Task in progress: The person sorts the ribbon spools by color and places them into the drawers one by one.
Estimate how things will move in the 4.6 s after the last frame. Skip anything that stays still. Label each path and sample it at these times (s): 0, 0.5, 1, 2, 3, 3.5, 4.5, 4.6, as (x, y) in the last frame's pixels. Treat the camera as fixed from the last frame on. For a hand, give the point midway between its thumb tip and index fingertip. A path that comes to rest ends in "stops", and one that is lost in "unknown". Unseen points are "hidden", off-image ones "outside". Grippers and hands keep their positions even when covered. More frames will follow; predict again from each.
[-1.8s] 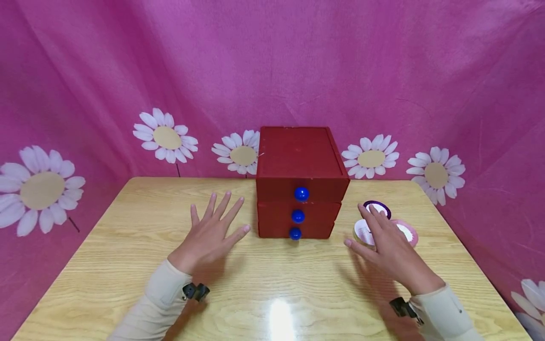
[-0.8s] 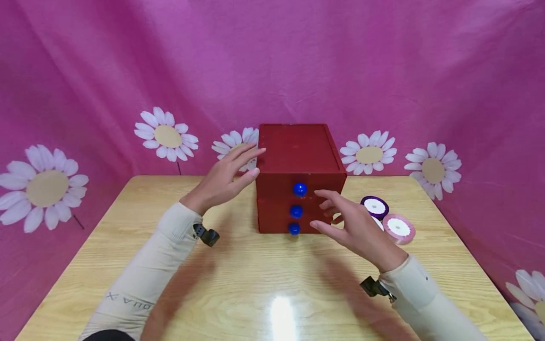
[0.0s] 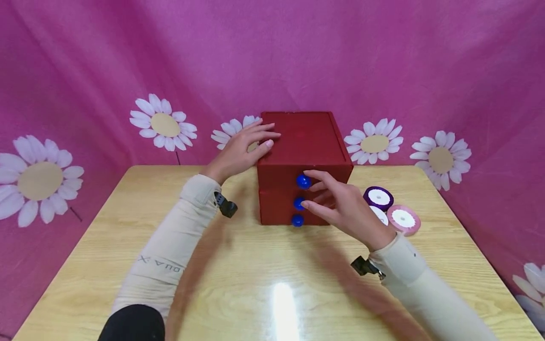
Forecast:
top red drawer with blue knob: (304, 178) (304, 178) (305, 181) (305, 181) (305, 182) (306, 188) (310, 202) (310, 203)
right hand: (307, 190) (301, 187) (301, 186) (303, 184) (304, 185) (305, 192) (308, 207) (308, 209)

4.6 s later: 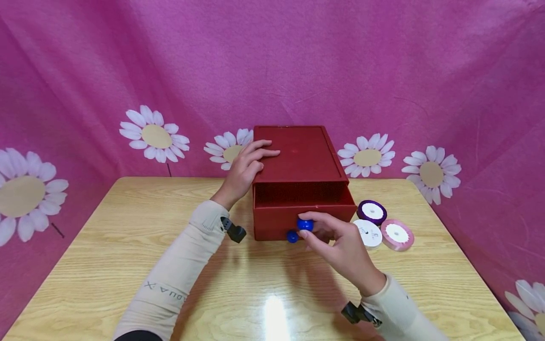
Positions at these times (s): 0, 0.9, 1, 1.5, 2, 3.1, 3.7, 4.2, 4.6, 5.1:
top red drawer with blue knob: (305, 218) (306, 228) (306, 229) (307, 234) (307, 237) (307, 241) stops
right hand: (303, 225) (305, 236) (305, 237) (306, 241) (307, 244) (309, 249) (321, 249) (347, 246) (370, 244) (369, 227)

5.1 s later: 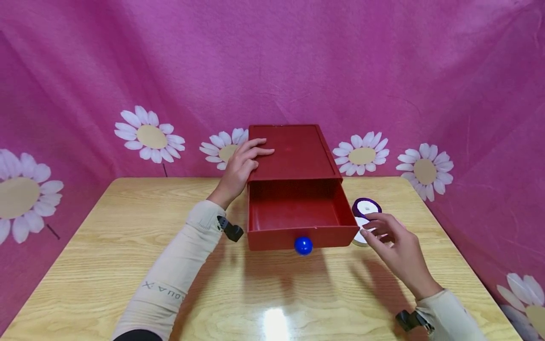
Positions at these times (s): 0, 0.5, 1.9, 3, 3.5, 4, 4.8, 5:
brown ribbon spool with white face: (363, 230) (363, 230) (364, 229) (365, 227) (367, 220) (370, 216) (373, 200) (372, 196)
right hand: (363, 224) (357, 223) (355, 225) (356, 224) (359, 218) (361, 213) (366, 200) (366, 196)

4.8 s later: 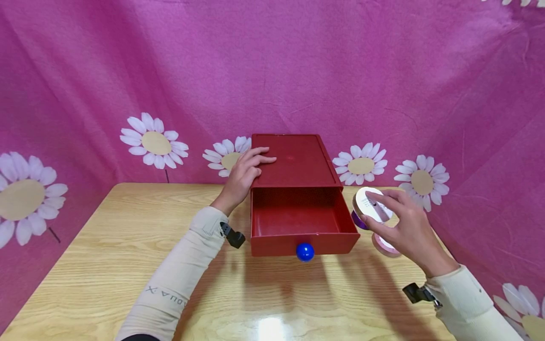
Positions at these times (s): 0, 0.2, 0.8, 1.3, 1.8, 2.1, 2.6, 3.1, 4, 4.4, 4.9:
brown ribbon spool with white face: (373, 207) (373, 202) (363, 193) (338, 196) (321, 202) (317, 205) (314, 209) (307, 214) (297, 220) stops
right hand: (366, 207) (366, 204) (357, 197) (334, 201) (317, 208) (314, 210) (311, 212) (307, 218) (299, 225) stops

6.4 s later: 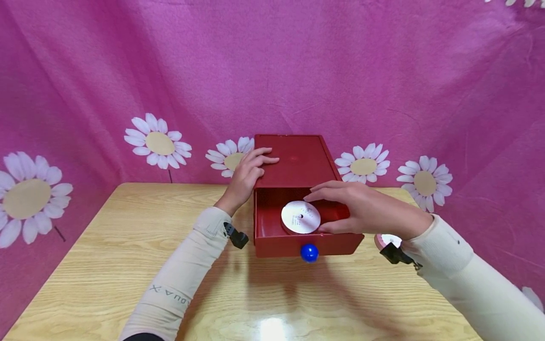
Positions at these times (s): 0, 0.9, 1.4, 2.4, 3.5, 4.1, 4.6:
top red drawer with blue knob: (308, 246) (308, 246) (308, 246) (308, 246) (308, 244) (305, 236) (303, 225)
right hand: (315, 216) (324, 223) (324, 246) (314, 266) (309, 254) (307, 246) (304, 234)

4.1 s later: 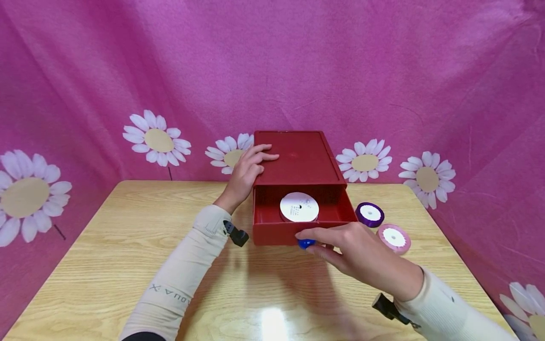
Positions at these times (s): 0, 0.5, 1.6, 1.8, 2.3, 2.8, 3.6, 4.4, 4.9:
top red drawer with blue knob: (306, 234) (303, 223) (300, 199) stops
middle red drawer with blue knob: hidden hidden (295, 219) (295, 219) (295, 219) (295, 219) (294, 220) (296, 229) (298, 240)
right hand: (307, 244) (304, 232) (300, 205) (300, 203) (302, 203) (306, 214) (296, 223) (298, 232) (300, 245)

